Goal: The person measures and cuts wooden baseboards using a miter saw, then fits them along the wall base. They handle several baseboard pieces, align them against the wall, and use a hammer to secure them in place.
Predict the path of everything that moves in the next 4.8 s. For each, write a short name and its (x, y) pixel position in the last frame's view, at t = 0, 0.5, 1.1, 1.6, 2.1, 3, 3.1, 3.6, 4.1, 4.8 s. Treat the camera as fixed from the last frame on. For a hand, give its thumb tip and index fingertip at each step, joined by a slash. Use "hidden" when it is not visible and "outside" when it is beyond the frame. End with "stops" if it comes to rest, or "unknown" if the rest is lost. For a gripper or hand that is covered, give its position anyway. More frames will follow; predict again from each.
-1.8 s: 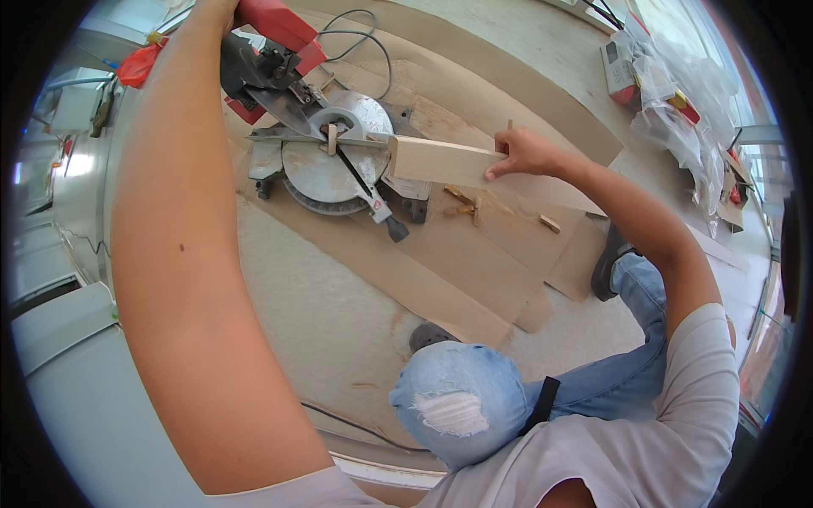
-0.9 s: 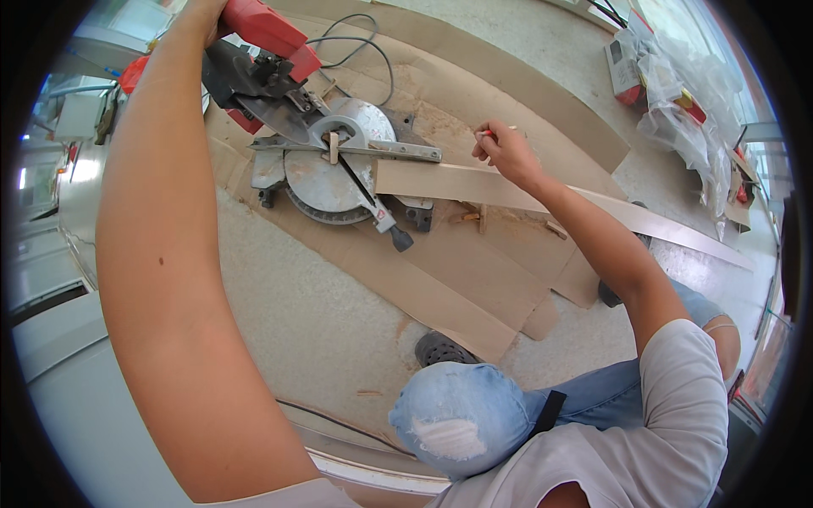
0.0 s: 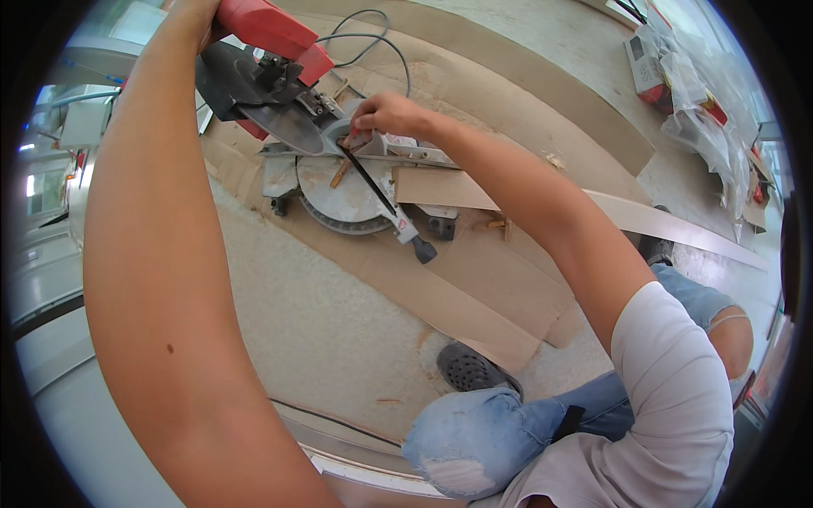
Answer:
long light wooden baseboard: (603, 210) (603, 210) (603, 210) (603, 210) (580, 189) stops
miter saw with red handle: (295, 121) (300, 122) (300, 120) (314, 123) (313, 124) (313, 127) (311, 128) (319, 134) (316, 129) (313, 123)
right hand: (357, 125)/(356, 127) (510, 151)/(501, 152) (343, 213)/(346, 175) (445, 243)/(439, 232) (486, 182)/(503, 163) (424, 170)/(436, 158) (426, 169)/(436, 157) (425, 167)/(437, 164) (420, 170)/(430, 161) (418, 170)/(425, 161)

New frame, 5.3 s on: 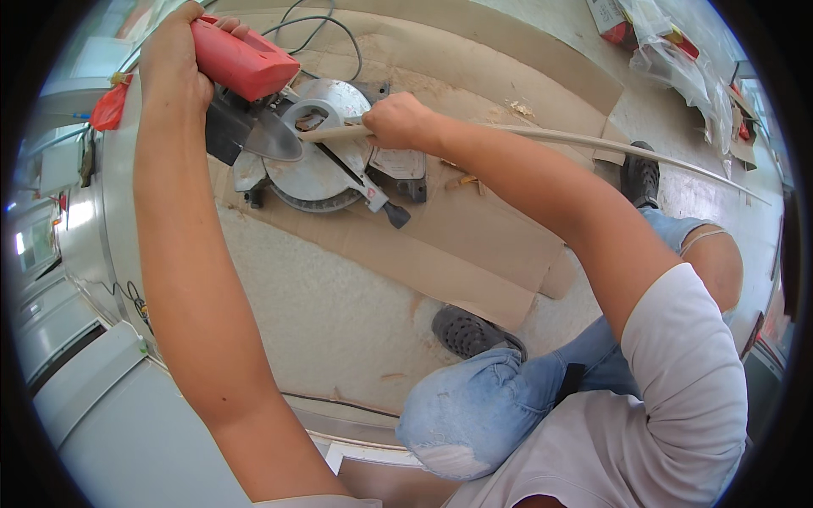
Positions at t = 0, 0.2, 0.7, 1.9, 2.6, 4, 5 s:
long light wooden baseboard: (546, 133) (548, 134) (548, 135) (583, 141) (585, 141) hidden hidden
miter saw with red handle: (277, 124) (278, 125) (282, 129) (324, 142) (323, 132) (244, 132) (244, 132)
left hand: (199, 10)/(201, 17) (199, 15)/(202, 19) (208, 14)/(213, 16) (296, 74)/(243, 70) (305, 71)/(258, 63) unknown

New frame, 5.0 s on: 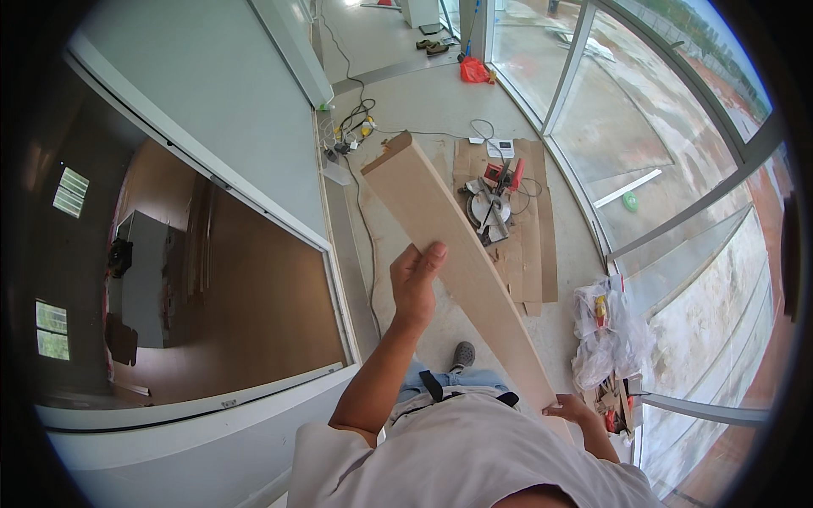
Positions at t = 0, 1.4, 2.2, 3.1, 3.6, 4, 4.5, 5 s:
long light wooden baseboard: (480, 292) (278, 172) (216, 163) (141, 258) (123, 287) (116, 317) (114, 347) (105, 352)
left hand: (437, 244)/(445, 247) (271, 266)/(277, 245) (168, 192)/(181, 192) (148, 326)/(154, 328) (143, 359)/(148, 359) (119, 368)/(122, 370) (108, 364)/(111, 365) (103, 376)/(105, 377)
right hand: (544, 415)/(549, 406) (355, 325)/(364, 312) (334, 283)/(344, 276) (161, 278)/(167, 272) (132, 294)/(138, 290) (123, 321)/(128, 315) (118, 343)/(122, 339) (106, 352)/(111, 346)

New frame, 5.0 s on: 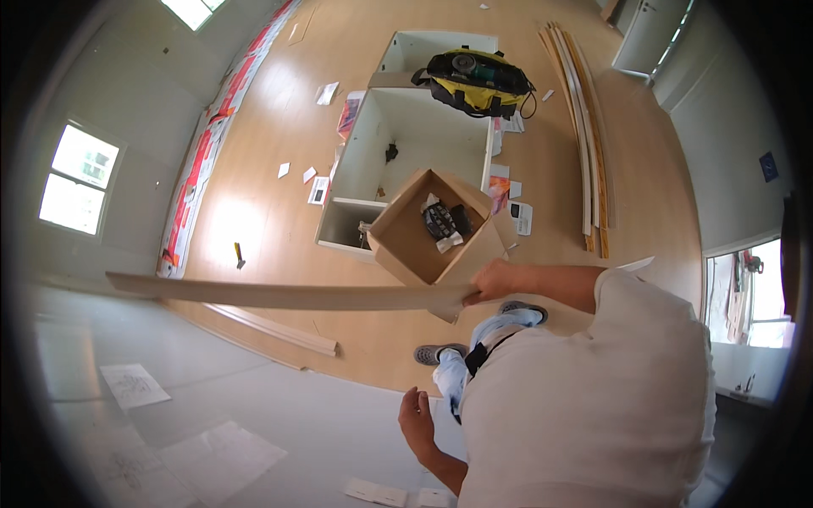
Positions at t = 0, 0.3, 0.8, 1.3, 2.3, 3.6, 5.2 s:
long light wooden baseboard: (406, 297) (335, 328) (225, 264) (191, 235) (151, 181) (123, 214) (158, 240)
left hand: (420, 394)/(412, 390) (298, 363)/(297, 357) (247, 281)/(239, 265) (203, 262)/(199, 254) (160, 222)/(154, 224) (122, 254)/(119, 253) (169, 271)/(168, 272)
right hand: (467, 310)/(484, 291) (404, 340)/(424, 322) (306, 293)/(335, 281) (257, 237)/(277, 223) (198, 147)/(203, 138) (157, 188)/(157, 188) (175, 216)/(176, 215)

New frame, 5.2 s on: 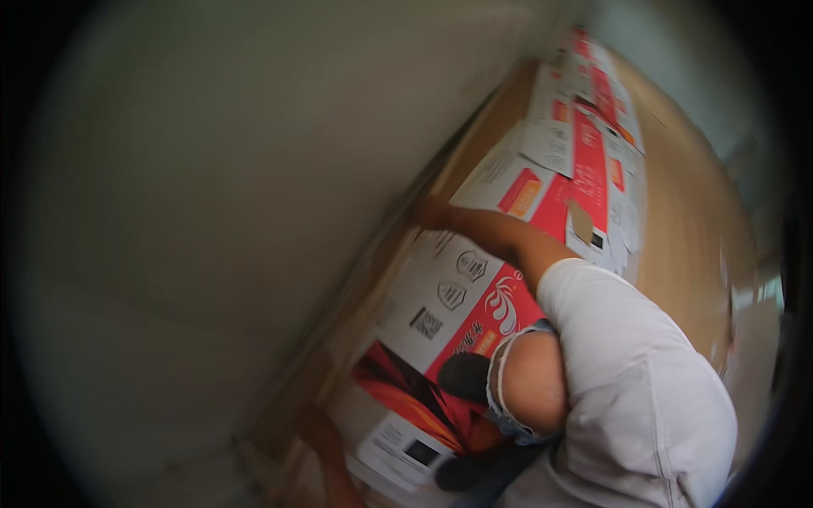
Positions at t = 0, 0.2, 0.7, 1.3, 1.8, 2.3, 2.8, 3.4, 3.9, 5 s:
long light wooden baseboard: (375, 298) (355, 332) (352, 366) (369, 413) (308, 489) stops
white foam underlay strip: hidden (259, 449) (259, 449) (259, 449) (259, 449) (256, 438) (256, 442) (263, 449) (258, 445) (444, 445)
left hand: (324, 400)/(314, 396) (316, 388)/(316, 389) (332, 393)/(325, 394) (294, 475)/(286, 470) (276, 467)/(256, 466) (274, 468)/(257, 466) (272, 466)/(262, 464) (276, 467)/(266, 464) (277, 464)/(257, 458) (274, 451)/(262, 442)
right hand: (431, 216)/(430, 212) (427, 246)/(421, 235) (424, 268)/(424, 254) (449, 284)/(445, 269) (327, 416)/(321, 408) (272, 463)/(265, 461) (271, 457)/(268, 461) (293, 450)/(284, 450) (282, 451)/(277, 453) (510, 500)/(524, 493)

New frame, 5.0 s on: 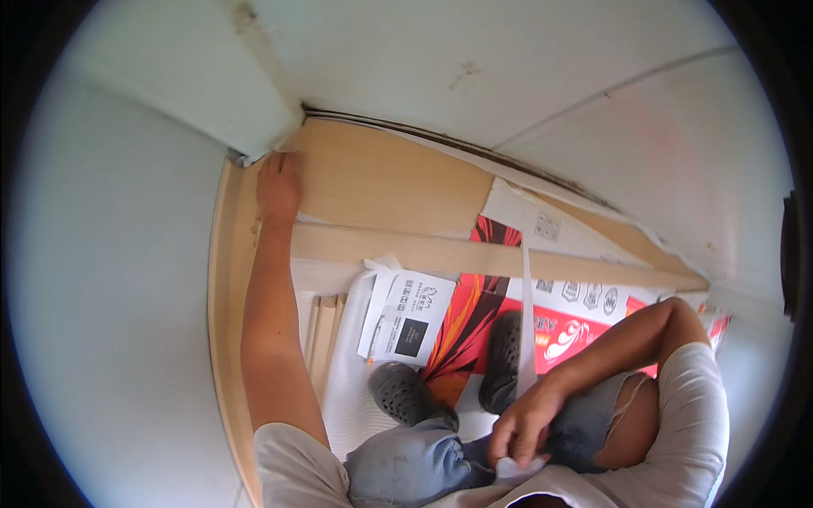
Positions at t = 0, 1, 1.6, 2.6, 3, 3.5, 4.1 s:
long light wooden baseboard: (495, 259) (495, 259) (482, 253) (470, 269) (471, 263) (473, 262) (485, 247)
white foam underlay strip: (525, 368) (580, 376) hidden hidden hidden hidden hidden
left hand: (289, 172)/(293, 152) (304, 176)/(302, 159) (330, 253)/(328, 221) (271, 150)/(274, 146) (272, 160)/(268, 156) (254, 157)/(251, 170) (290, 198)/(266, 192)
right hand: (521, 470)/(522, 473) (598, 368)/(599, 366) (535, 264)/(537, 240) (540, 270)/(547, 255) (537, 269)/(545, 254) (539, 269)/(547, 254) (546, 264)/(554, 249)

